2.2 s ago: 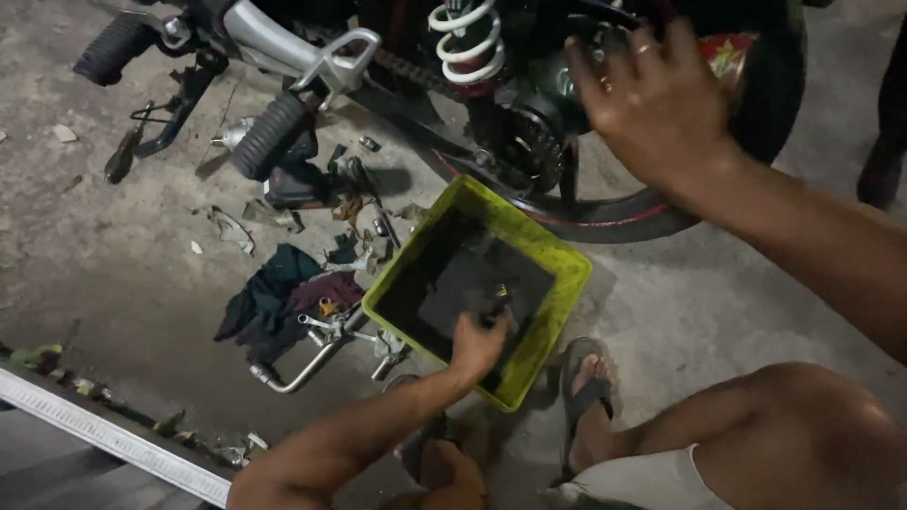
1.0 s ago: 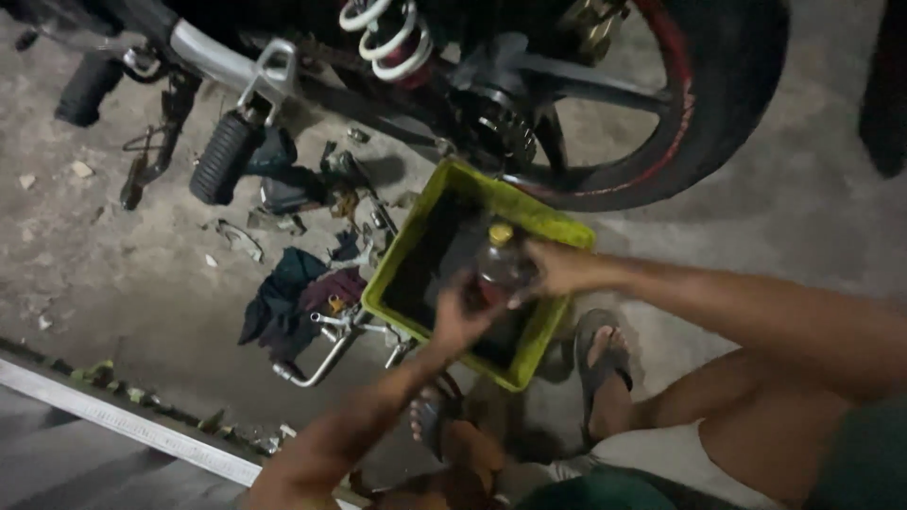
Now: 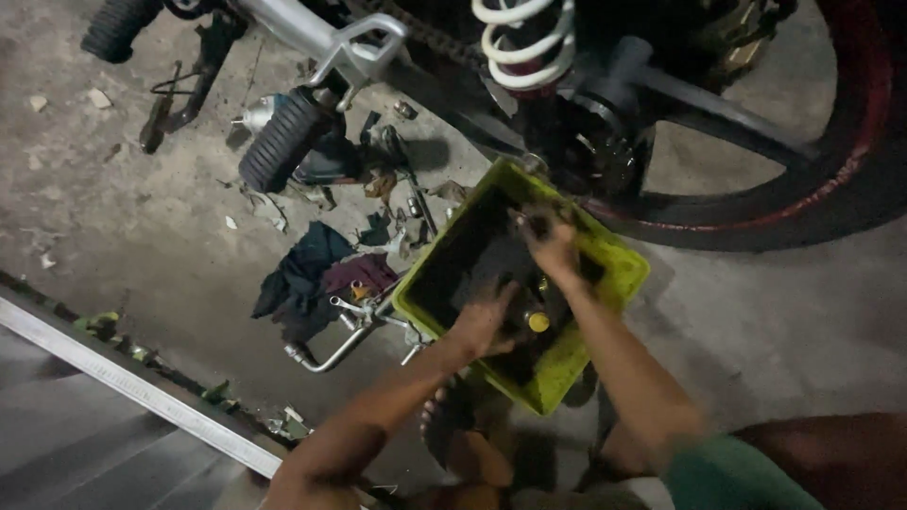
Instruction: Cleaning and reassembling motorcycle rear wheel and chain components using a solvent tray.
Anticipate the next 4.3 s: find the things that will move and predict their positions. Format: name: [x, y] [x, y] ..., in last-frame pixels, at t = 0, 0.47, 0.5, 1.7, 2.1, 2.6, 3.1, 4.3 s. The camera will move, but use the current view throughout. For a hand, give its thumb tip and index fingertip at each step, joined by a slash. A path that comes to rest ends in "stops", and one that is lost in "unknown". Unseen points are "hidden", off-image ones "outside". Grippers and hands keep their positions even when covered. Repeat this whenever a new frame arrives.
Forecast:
small greasy grey rag: [531, 222] [533, 263] [535, 263] [558, 276] [560, 252] [579, 155] [606, 145] [605, 175]
left hand: [515, 345]/[512, 281] [535, 293]/[518, 237] [540, 287]/[526, 238] [417, 217]/[416, 208] [421, 294]/[418, 287] [415, 346]/[403, 317] [405, 339]/[395, 316] [403, 341]/[388, 314]
right hand: [522, 222]/[530, 216] [557, 261]/[559, 267] [556, 260]/[562, 263] [538, 271]/[543, 256] [564, 256]/[576, 239] [591, 177]/[588, 150] [627, 163]/[618, 122] [620, 168]/[627, 152]

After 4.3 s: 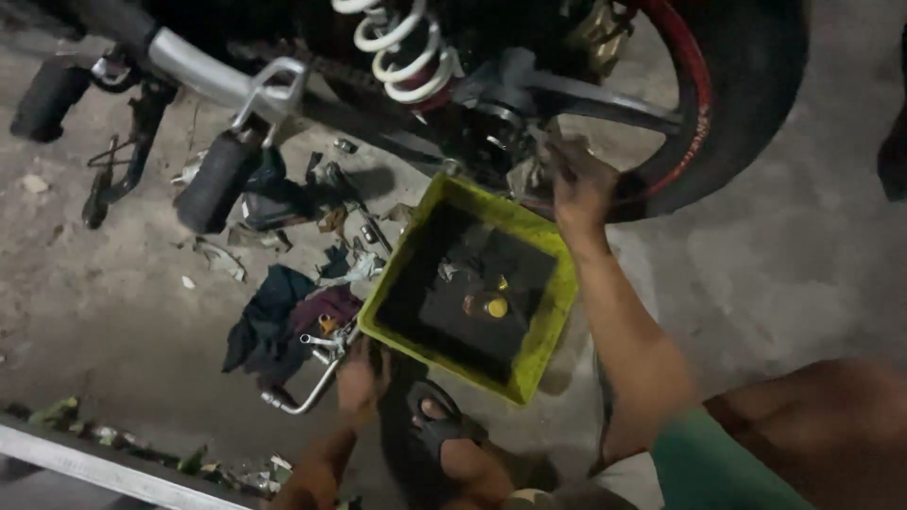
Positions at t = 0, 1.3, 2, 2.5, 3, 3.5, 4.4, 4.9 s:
small greasy grey rag: [533, 164] [528, 170] [508, 204] [506, 216] [505, 121] [518, 110] [524, 82] [534, 113]
left hand: [384, 357]/[365, 333] [386, 383]/[391, 356] [454, 238]/[455, 248] [500, 240]/[505, 225] [456, 261]/[440, 234] [429, 262]/[426, 238] [410, 277]/[418, 257] [425, 284]/[428, 268]
right hand: [545, 156]/[548, 141] [533, 158]/[540, 139] [525, 191]/[524, 184] [513, 229]/[524, 216] [498, 111]/[499, 108] [500, 114]/[505, 115] [536, 101]/[532, 88] [538, 118]/[520, 112]

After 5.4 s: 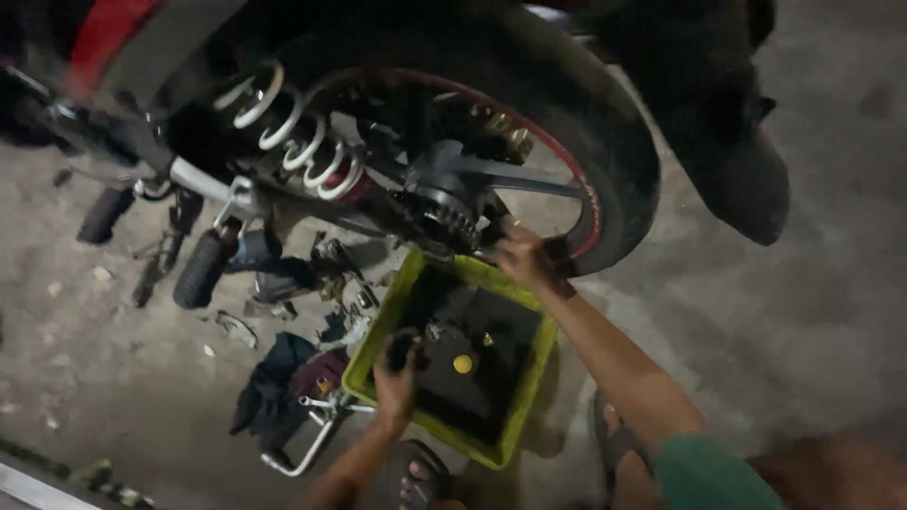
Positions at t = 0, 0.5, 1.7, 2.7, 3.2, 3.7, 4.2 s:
small greasy grey rag: [492, 235] [477, 231] [475, 196] [501, 236] [488, 228] [477, 219] [453, 238]
left hand: [418, 349]/[417, 339] [423, 352]/[419, 339] [437, 362]/[438, 348] [440, 243]/[442, 212] [429, 247]/[395, 224] [423, 252]/[398, 216] [420, 256]/[404, 220]
right hand: [499, 243]/[496, 242] [476, 236]/[469, 220] [469, 186]/[479, 179] [498, 221]/[498, 212] [480, 217]/[484, 210] [461, 211]/[474, 206] [455, 248]/[459, 239]

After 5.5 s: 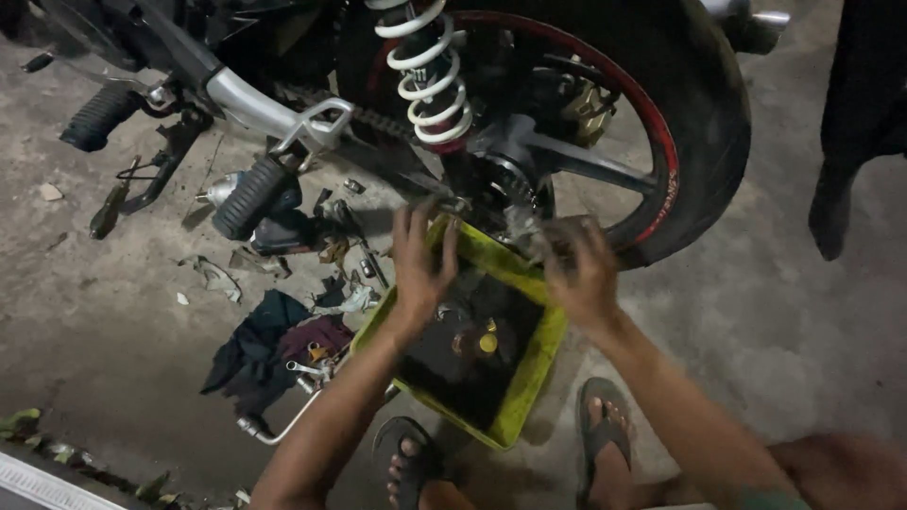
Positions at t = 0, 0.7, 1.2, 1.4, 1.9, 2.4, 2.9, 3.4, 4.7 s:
small greasy grey rag: [527, 231] [543, 217] [527, 204] [543, 201] [534, 216] [547, 212] [588, 155] [585, 155] [515, 168]
left hand: [461, 228]/[451, 198] [546, 237]/[525, 208] [529, 199]/[511, 204] [524, 191]/[510, 202] [544, 166]/[545, 171] [539, 164]/[540, 169] [528, 165]/[535, 169] [520, 164]/[524, 172] [415, 188]/[419, 195]
right hand: [544, 239]/[543, 227] [549, 207]/[543, 190] [537, 216]/[529, 209] [552, 200]/[551, 197] [536, 224]/[540, 212] [549, 225]/[551, 209] [586, 155]/[588, 146] [593, 157]/[593, 144] [518, 175]/[525, 178]

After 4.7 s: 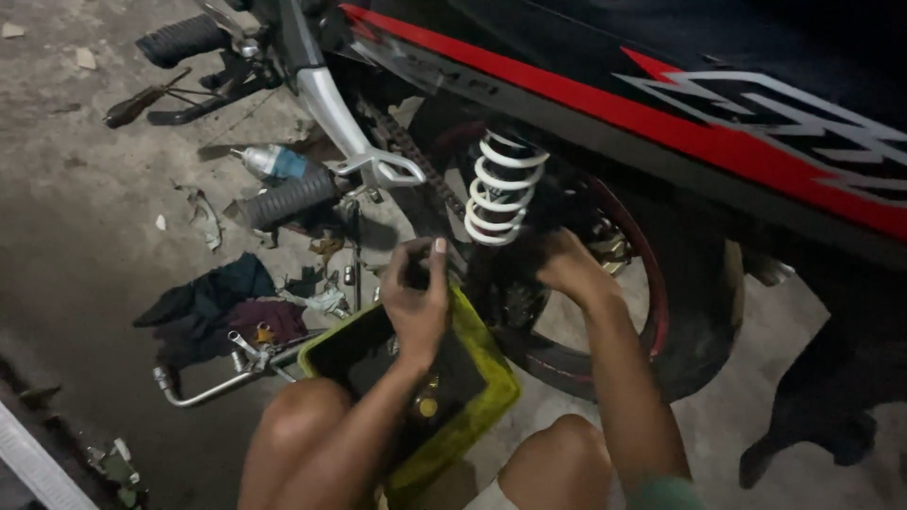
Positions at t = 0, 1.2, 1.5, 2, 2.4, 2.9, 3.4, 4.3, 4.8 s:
small greasy grey rag: [533, 255] [567, 327] [543, 310] [537, 295] [554, 310] [536, 311] [533, 331] [527, 318] [510, 298]
left hand: [439, 240]/[439, 247] [449, 250]/[453, 254] [475, 249]/[472, 255] [481, 244]/[477, 250] [470, 243]/[472, 260] [482, 246]/[485, 272] [524, 281]/[522, 302] [488, 294]/[497, 297] [490, 319]/[490, 310]
right hand: [532, 263]/[537, 267] [577, 326]/[577, 322] [547, 296]/[551, 295] [548, 289]/[537, 278] [560, 303]/[555, 293] [540, 309]/[536, 300] [523, 332]/[536, 321] [534, 321]/[540, 319] [512, 303]/[517, 291]

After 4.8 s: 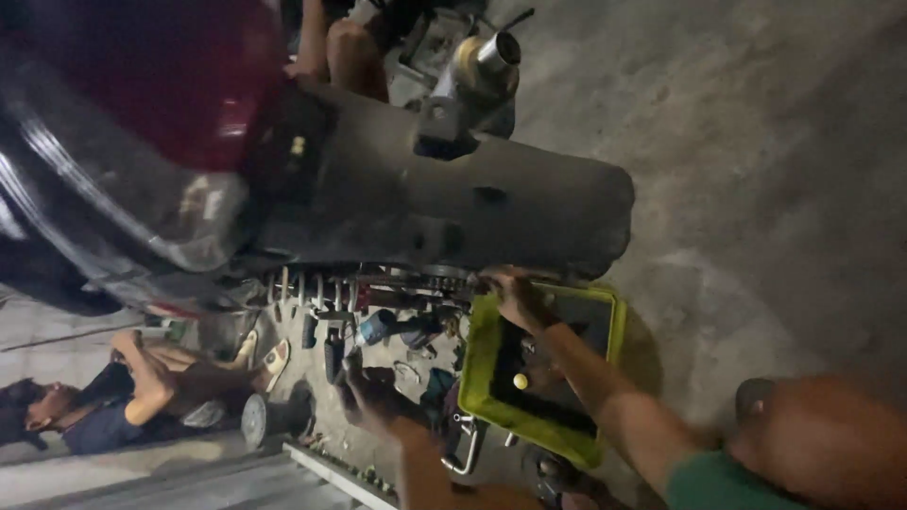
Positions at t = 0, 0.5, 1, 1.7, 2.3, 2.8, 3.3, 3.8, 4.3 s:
small greasy grey rag: [483, 285] [480, 282] [477, 279] [455, 281] [512, 316] [406, 325] [396, 344] [464, 331] [469, 361]
left hand: [349, 369]/[348, 363] [449, 312]/[446, 309] [511, 340]/[504, 324] [460, 311]/[466, 304] [426, 361]/[428, 352] [418, 363]/[421, 354] [421, 358]/[400, 355] [448, 358]/[444, 355] [449, 379]/[431, 373]
right hand: [491, 285]/[480, 276] [499, 299]/[488, 288] [470, 274]/[461, 254] [463, 287]/[456, 265] [498, 293]/[502, 281] [406, 309]/[396, 304] [472, 340]/[460, 335] [495, 319]/[503, 300] [479, 338]/[486, 313]

